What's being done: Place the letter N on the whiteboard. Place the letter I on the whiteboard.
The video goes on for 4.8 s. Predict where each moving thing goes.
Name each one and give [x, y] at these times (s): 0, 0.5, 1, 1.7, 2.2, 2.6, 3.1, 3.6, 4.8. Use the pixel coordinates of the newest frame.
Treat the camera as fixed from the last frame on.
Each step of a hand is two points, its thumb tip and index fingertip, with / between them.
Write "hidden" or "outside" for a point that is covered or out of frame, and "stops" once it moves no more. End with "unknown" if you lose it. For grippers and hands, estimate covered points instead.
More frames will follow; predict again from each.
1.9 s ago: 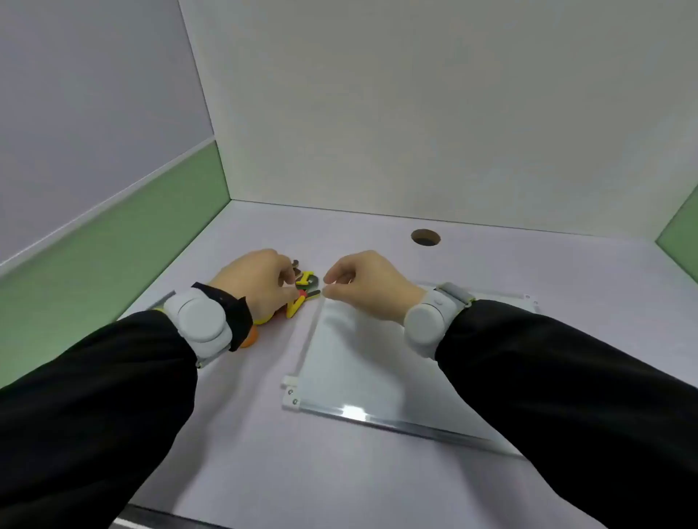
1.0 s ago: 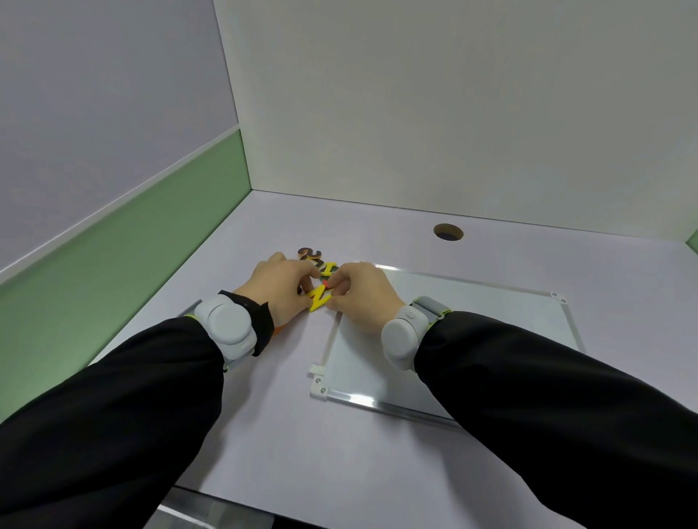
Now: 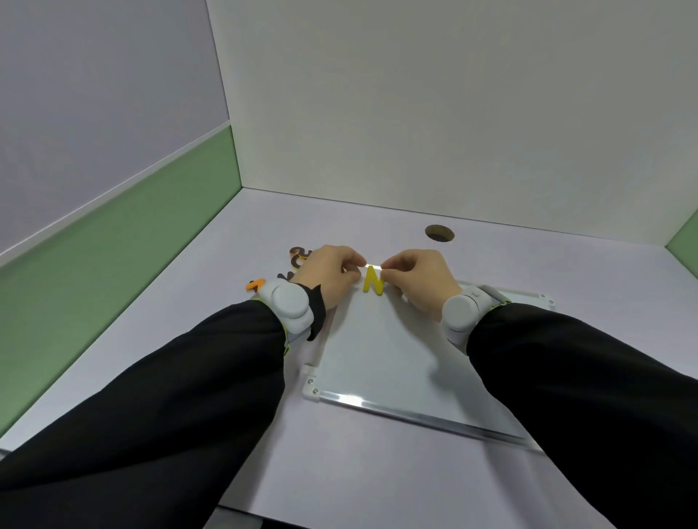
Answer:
red letter I: hidden hidden hidden hidden hidden hidden hidden [313, 290] [303, 279]
left hand: [355, 271]/[363, 264] [355, 277]/[358, 272] [359, 281]/[362, 269] [360, 282]/[362, 270] [365, 284]/[367, 272] [365, 284]/[366, 272] [312, 270]/[338, 264] [306, 289]/[304, 285] [285, 277]/[301, 276]
right hand: [384, 274]/[383, 273] [377, 278]/[375, 279] [379, 281]/[374, 278] [376, 284]/[374, 281] [376, 286]/[379, 282] [386, 280]/[381, 279] [399, 276]/[386, 271] [341, 276]/[330, 271] [324, 282]/[311, 276]

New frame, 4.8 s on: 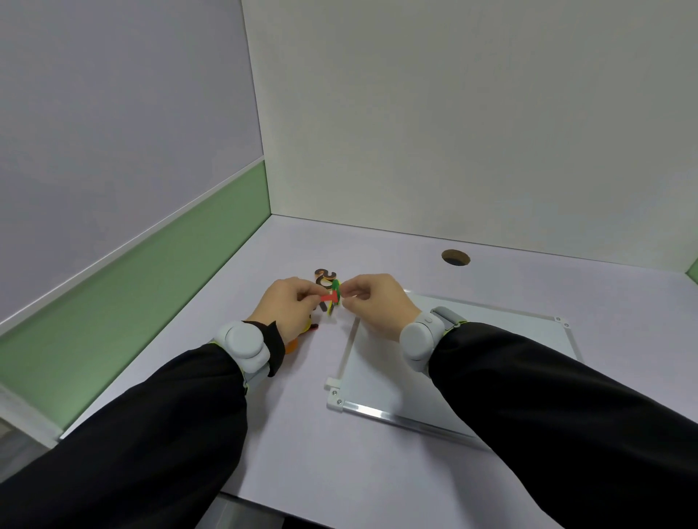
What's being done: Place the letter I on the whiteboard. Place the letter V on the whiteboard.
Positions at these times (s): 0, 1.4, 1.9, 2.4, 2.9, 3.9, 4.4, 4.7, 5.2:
red letter I: [329, 297] [424, 313] stops
yellow letter V: [337, 311] [337, 311] [337, 311] [337, 311] [337, 311] [337, 311] [337, 311] [337, 311] [319, 317]
left hand: [313, 295]/[327, 295] [413, 326]/[411, 331] [432, 338]/[424, 312] [432, 338]/[425, 309] [431, 339]/[424, 309] [429, 343]/[421, 329] [352, 310]/[352, 301] [341, 316]/[324, 309] [337, 315]/[323, 320]
right hand: [349, 300]/[337, 294] [432, 304]/[426, 302] [427, 303]/[421, 302] [427, 302]/[422, 303] [428, 302]/[423, 303] [435, 298]/[426, 298] [391, 288]/[380, 284] [356, 306]/[341, 301] [360, 309]/[343, 306]

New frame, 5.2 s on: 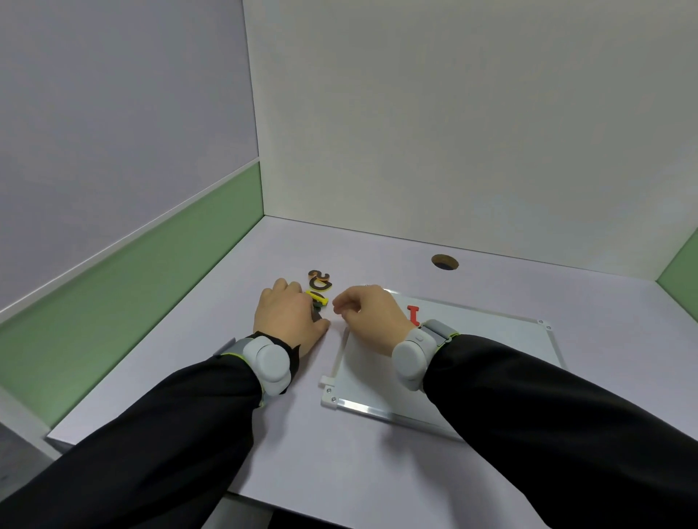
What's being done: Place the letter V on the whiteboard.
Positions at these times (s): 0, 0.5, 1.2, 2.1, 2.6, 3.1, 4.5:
yellow letter V: [316, 313] [333, 305] [416, 311] [450, 318] [443, 319] stops
left hand: [329, 315]/[314, 320] [334, 308]/[332, 301] [404, 333]/[410, 311] [452, 348]/[444, 324] [454, 345]/[441, 319] [453, 344]/[441, 324] [446, 345]/[436, 341]
right hand: [352, 309]/[334, 306] [345, 303]/[340, 298] [424, 308]/[422, 304] [453, 315]/[455, 315] [447, 313]/[448, 314] [448, 314]/[447, 315] [475, 316]/[455, 314]

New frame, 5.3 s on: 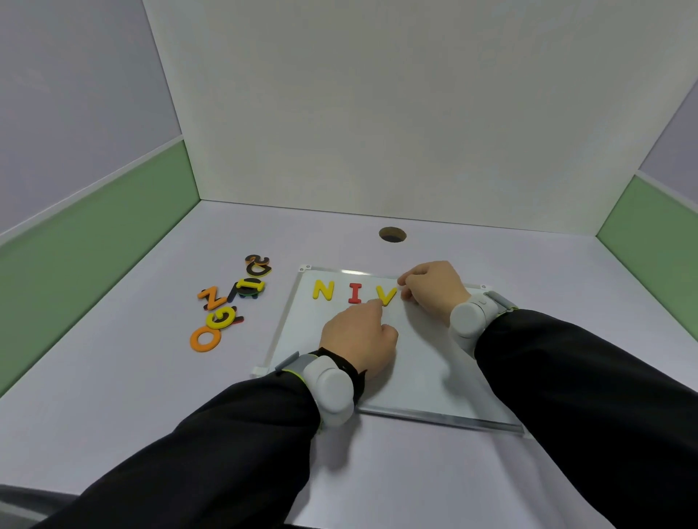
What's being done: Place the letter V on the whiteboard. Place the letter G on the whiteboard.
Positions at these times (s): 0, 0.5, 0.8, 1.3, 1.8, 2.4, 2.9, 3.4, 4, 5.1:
yellow letter G: [221, 316] [221, 317] [221, 318] [220, 319] [211, 298] [288, 283] [320, 296] [359, 301] [399, 288] [429, 296]
left hand: [382, 318]/[379, 311] [270, 287]/[275, 277] [231, 302]/[230, 288] [223, 322]/[221, 310] [198, 290]/[203, 304] [270, 293]/[277, 270] [310, 290]/[313, 280] [351, 287]/[355, 289] [394, 289]/[396, 283] [446, 331]/[427, 298]
right hand: [414, 285]/[398, 287] [379, 261]/[367, 249] [312, 283]/[301, 272] [248, 319]/[237, 304] [246, 312]/[242, 310] [301, 279]/[297, 276] [330, 292]/[327, 292] [369, 290]/[368, 283] [407, 294]/[406, 293] [431, 289]/[432, 289]

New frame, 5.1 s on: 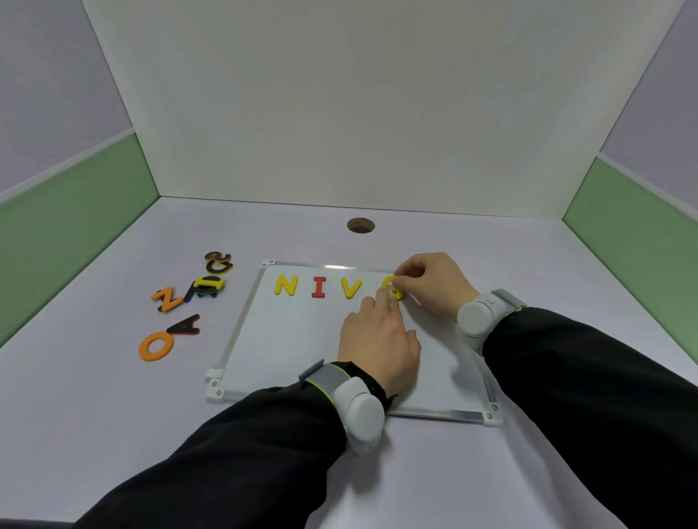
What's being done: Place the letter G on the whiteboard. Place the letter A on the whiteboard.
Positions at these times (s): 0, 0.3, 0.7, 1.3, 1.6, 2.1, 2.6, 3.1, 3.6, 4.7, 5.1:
left hand: [409, 322]/[390, 290] [408, 320]/[386, 296] [408, 322]/[387, 299] [408, 321]/[388, 299] [407, 320]/[387, 298] [406, 320]/[385, 300] [407, 320]/[385, 300] [406, 319]/[385, 302] [406, 319]/[387, 306] [191, 324]/[185, 312] [195, 311]/[190, 319]
right hand: [395, 280]/[397, 280] [393, 282]/[394, 282] [399, 278]/[394, 281] [404, 279]/[391, 280] [404, 280]/[392, 280] [402, 279]/[389, 279] [401, 279]/[390, 279] [400, 279]/[389, 279] [404, 274]/[396, 267] [231, 316]/[218, 300] [225, 325]/[211, 310]

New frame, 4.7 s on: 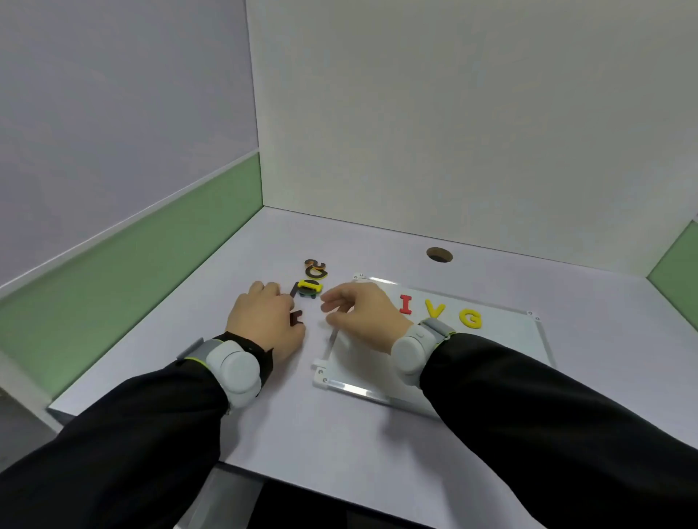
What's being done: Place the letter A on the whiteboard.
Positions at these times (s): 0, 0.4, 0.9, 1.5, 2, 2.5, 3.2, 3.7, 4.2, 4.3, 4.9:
red letter A: [296, 317] [299, 311] [333, 287] [371, 289] [428, 300] [511, 320] [521, 326] [514, 324] stops
left hand: [300, 316]/[292, 306] [304, 306]/[295, 312] [323, 277]/[329, 284] [356, 286]/[359, 293] [431, 317]/[436, 326] [519, 357]/[517, 345] [515, 348]/[503, 337] [515, 346]/[501, 328] [512, 347]/[498, 328] [512, 347]/[498, 328] [518, 349]/[507, 332]
right hand: [336, 315]/[324, 300] [329, 322]/[317, 307] [334, 302]/[340, 295] [376, 300]/[377, 297] [439, 298]/[435, 289] [515, 316]/[511, 308] [525, 320]/[514, 315] [517, 319]/[506, 316] [531, 321]/[504, 313] [536, 324]/[504, 314] [520, 329]/[504, 314]

